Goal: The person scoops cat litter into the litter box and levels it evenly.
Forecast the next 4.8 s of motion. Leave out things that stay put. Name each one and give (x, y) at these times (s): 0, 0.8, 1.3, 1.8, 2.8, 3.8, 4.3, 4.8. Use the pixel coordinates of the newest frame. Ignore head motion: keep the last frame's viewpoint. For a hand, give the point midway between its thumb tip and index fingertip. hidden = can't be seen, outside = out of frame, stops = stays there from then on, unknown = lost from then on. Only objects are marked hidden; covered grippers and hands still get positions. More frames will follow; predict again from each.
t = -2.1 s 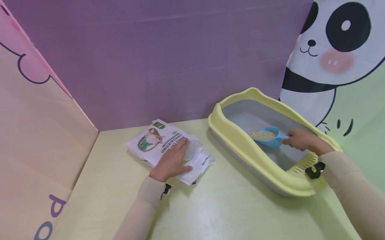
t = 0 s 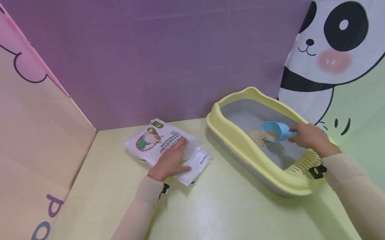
blue plastic scoop: (277, 131) (275, 126) (274, 110) (249, 111) (210, 153) (198, 154) (194, 153) (191, 151)
left hand: (190, 154) (190, 154) (191, 154) (190, 159) (184, 145) stops
right hand: (291, 135) (289, 131) (289, 119) (268, 123) (228, 159) (213, 157) (207, 152) (202, 152)

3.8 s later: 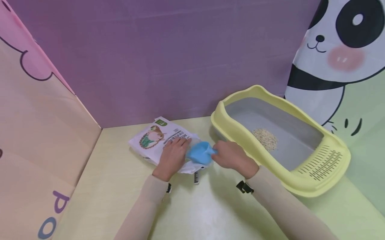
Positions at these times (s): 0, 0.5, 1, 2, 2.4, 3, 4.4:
blue plastic scoop: (202, 153) (197, 152) (195, 150) (193, 148) (193, 148) (192, 148) (188, 148)
right hand: (218, 156) (211, 152) (206, 151) (199, 152) (197, 153) (195, 153) (192, 151)

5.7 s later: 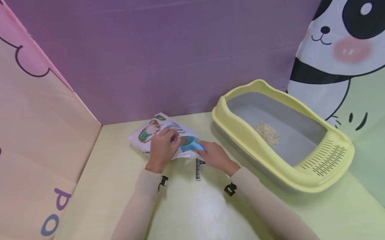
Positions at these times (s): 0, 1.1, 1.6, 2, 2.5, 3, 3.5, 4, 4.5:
blue plastic scoop: (191, 145) (198, 147) (201, 149) (203, 150) (207, 151) (214, 148) (228, 135) (250, 122) (259, 116)
right hand: (197, 148) (209, 156) (215, 159) (220, 162) (228, 166) (238, 165) (251, 155) (271, 140) (280, 132)

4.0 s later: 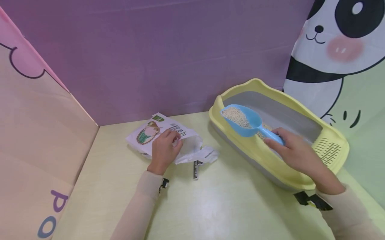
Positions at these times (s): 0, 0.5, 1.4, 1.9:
blue plastic scoop: (246, 121) (255, 115) (266, 118) (266, 123)
right hand: (267, 138) (276, 131) (285, 129) (286, 131)

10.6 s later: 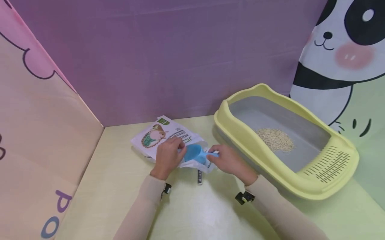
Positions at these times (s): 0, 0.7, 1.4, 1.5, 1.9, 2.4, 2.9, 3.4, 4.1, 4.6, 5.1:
right hand: (208, 156) (209, 155) (206, 154) (205, 154) (205, 155) (206, 154) (200, 153) (197, 153) (195, 155) (198, 156) (204, 155)

